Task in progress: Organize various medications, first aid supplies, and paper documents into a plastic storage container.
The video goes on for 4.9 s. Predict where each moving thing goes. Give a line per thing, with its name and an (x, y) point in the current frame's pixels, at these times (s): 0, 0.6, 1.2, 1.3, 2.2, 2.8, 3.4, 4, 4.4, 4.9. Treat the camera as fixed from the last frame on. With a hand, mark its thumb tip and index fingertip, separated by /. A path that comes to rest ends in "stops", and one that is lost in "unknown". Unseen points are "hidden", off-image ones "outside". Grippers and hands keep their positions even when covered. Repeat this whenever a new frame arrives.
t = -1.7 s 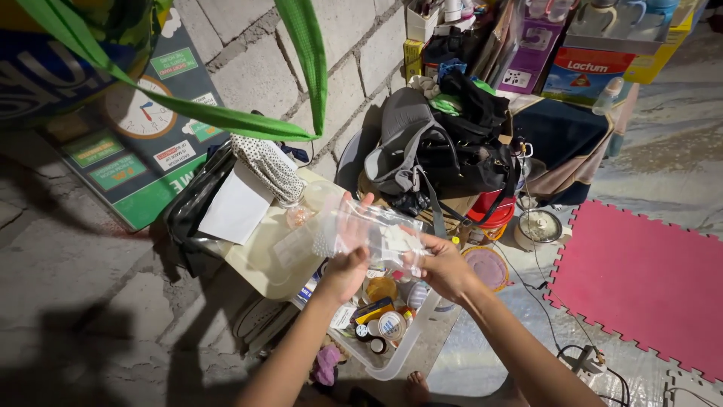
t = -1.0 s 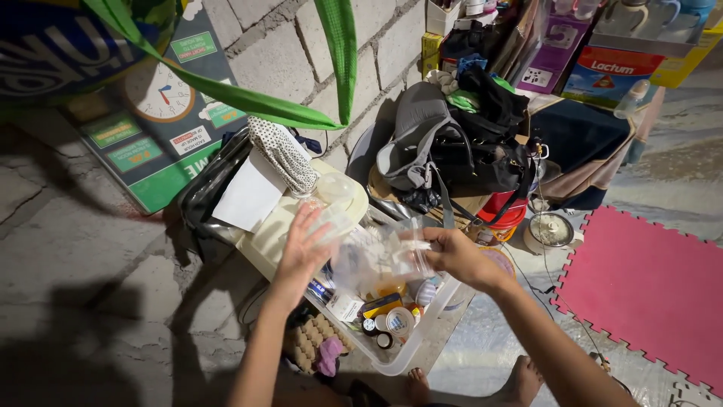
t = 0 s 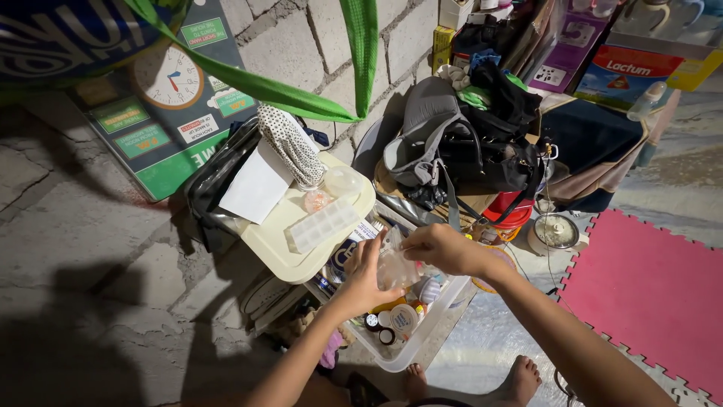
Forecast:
clear plastic pill organizer: (323, 225) (323, 225) (323, 225) (323, 225) (337, 233) (368, 238) (314, 233) (281, 225) (282, 220) (323, 220)
clear plastic bag of medicine: (394, 265) (344, 256) (284, 220) (277, 217) (230, 245) stops
left hand: (402, 293)/(382, 226) (380, 288)/(351, 220) (313, 243)/(301, 200) (313, 237)/(295, 197) (350, 253)/(348, 223) (344, 241)/(332, 206) (326, 255)/(313, 205) (294, 245)/(277, 207) (297, 238)/(281, 199) (342, 233)/(330, 196)
right hand: (407, 257)/(405, 250) (384, 234)/(380, 237) (372, 209)/(369, 216) (373, 208)/(370, 216) (361, 216)/(356, 220) (407, 221)/(401, 229) (352, 204)/(350, 211) (310, 210)/(325, 207) (319, 200)/(317, 194) (352, 186)/(330, 185)

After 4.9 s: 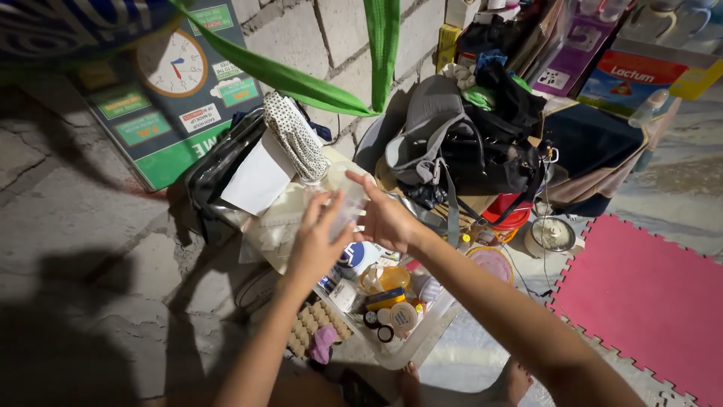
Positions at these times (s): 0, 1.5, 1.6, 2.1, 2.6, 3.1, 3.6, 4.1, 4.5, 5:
clear plastic pill organizer: (347, 210) (388, 229) (379, 238) (307, 228) (316, 230) (342, 238) (344, 237) (345, 236) (349, 243) (356, 241)
left hand: (353, 225)/(342, 188) (387, 209)/(379, 187) (377, 219)/(373, 202) (290, 209)/(298, 207) (305, 215)/(305, 213) (337, 216)/(327, 205) (338, 218)/(330, 209) (341, 220)/(329, 208) (349, 226)/(335, 211) (358, 226)/(347, 208)
right hand: (365, 178)/(341, 177) (421, 218)/(407, 182) (412, 219)/(397, 189) (347, 205)/(348, 202) (340, 200)/(343, 197) (359, 217)/(355, 214) (363, 220)/(354, 219) (361, 231)/(353, 225) (364, 238)/(359, 224) (373, 239)/(368, 228)

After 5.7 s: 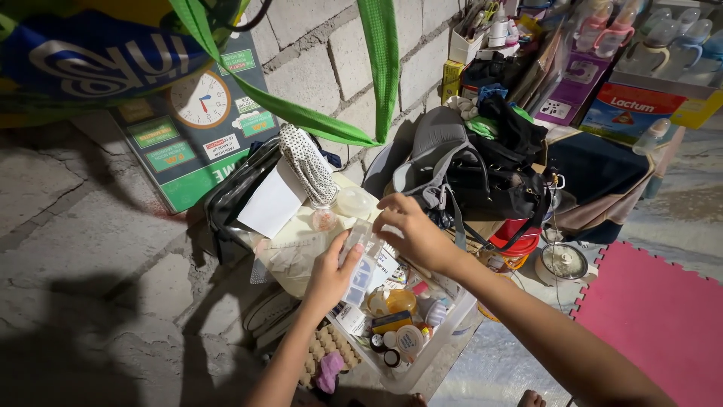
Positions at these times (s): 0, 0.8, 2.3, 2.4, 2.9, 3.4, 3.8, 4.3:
clear plastic pill organizer: (361, 265) (360, 261) (312, 244) (310, 243) (318, 242) (366, 239) (387, 238) (375, 248)
left hand: (360, 247)/(350, 233) (362, 253)/(349, 231) (308, 242)/(292, 220) (307, 241)/(288, 221) (316, 240)/(298, 219) (372, 237)/(359, 208) (384, 240)/(369, 212) (378, 249)/(358, 216)
right hand: (380, 245)/(377, 235) (389, 247)/(385, 232) (341, 247)/(343, 241) (340, 243)/(344, 239) (357, 230)/(364, 224) (380, 245)/(381, 228) (395, 239)/(409, 206) (389, 249)/(390, 214)

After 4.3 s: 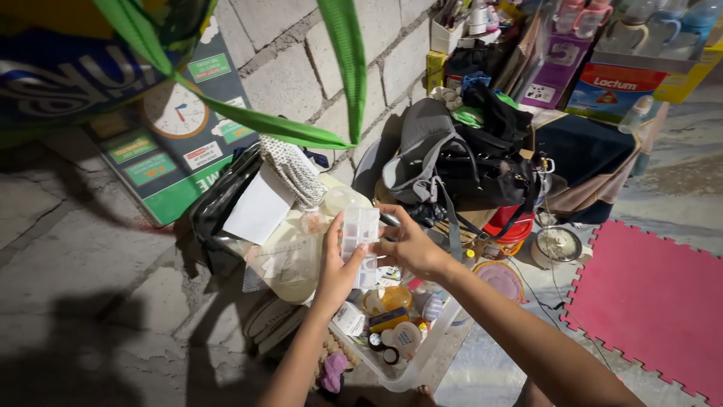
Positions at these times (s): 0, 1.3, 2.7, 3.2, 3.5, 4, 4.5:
clear plastic pill organizer: (360, 245) (313, 237) (401, 232) (415, 234) (422, 226) (417, 228) (394, 220)
small white tablet packet: hidden hidden (411, 225) (436, 219) (443, 222) (424, 232) (440, 240)
left hand: (363, 246)/(342, 214) (312, 245)/(297, 223) (412, 260)/(397, 217) (425, 260)/(413, 213) (428, 261)/(419, 218) (420, 264)/(406, 211) (403, 235)/(361, 194)
right hand: (374, 246)/(373, 209) (346, 254)/(347, 244) (422, 227)/(421, 232) (443, 223)/(439, 222) (451, 225)/(445, 222) (436, 237)/(433, 235) (451, 246)/(445, 243)

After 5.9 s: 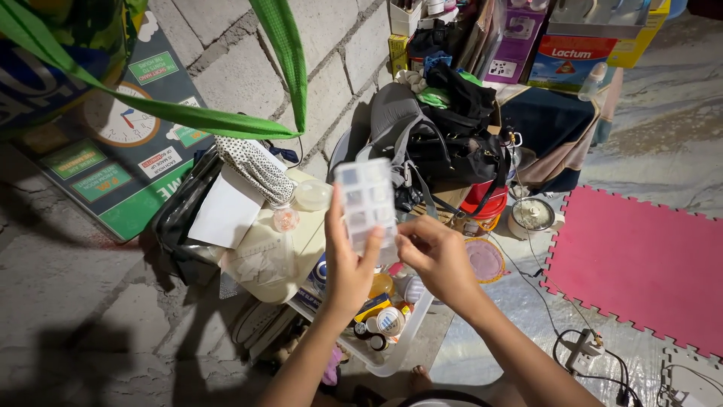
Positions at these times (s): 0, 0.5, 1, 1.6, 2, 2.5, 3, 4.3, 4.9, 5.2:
clear plastic pill organizer: (368, 206) (378, 207) (374, 211) (369, 212) (362, 208) (362, 206) (360, 206) (364, 209) (370, 191) (377, 190)
left hand: (379, 229)/(338, 187) (374, 224)/(368, 211) (386, 224)/(362, 176) (378, 241)/(335, 180) (363, 226)/(334, 191) (373, 232)/(330, 191) (371, 231)/(334, 196) (380, 230)/(340, 199) (367, 228)/(336, 194) (374, 226)/(344, 185)
right hand: (398, 242)/(398, 237) (404, 243)/(404, 232) (409, 239)/(409, 231) (399, 244)/(392, 228) (393, 246)/(386, 227) (398, 245)/(391, 225) (409, 247)/(394, 224) (390, 249)/(389, 213) (403, 238)/(405, 204) (416, 235)/(407, 207)

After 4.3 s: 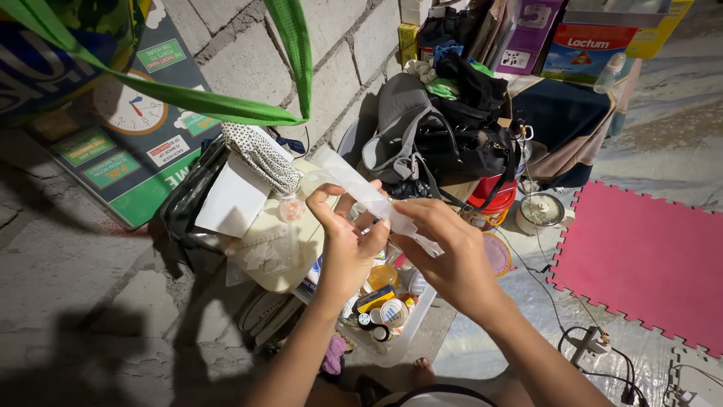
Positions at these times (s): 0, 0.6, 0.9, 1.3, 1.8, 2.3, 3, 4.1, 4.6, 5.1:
clear plastic pill organizer: (371, 200) (377, 181) (384, 181) (386, 191) (300, 207) (233, 227) (311, 217) (322, 209) (323, 211) (325, 218)
slim clear case with pink cap: (399, 260) hidden hidden hidden hidden hidden hidden (429, 232) (416, 241) (424, 230)
left hand: (387, 221)/(346, 189) (372, 219)/(342, 184) (381, 217)/(350, 175) (395, 234)/(344, 194) (311, 225)/(281, 194) (243, 238)/(214, 215) (319, 232)/(294, 202) (349, 223)/(296, 200) (350, 227)/(298, 210) (359, 229)/(296, 213)
right hand: (397, 241)/(396, 204) (409, 230)/(412, 196) (423, 228)/(415, 198) (432, 230)/(419, 202) (362, 217)/(355, 209) (314, 218)/(308, 213) (394, 274)/(378, 249) (431, 245)/(436, 227) (416, 256)/(428, 251) (427, 249)/(430, 234)

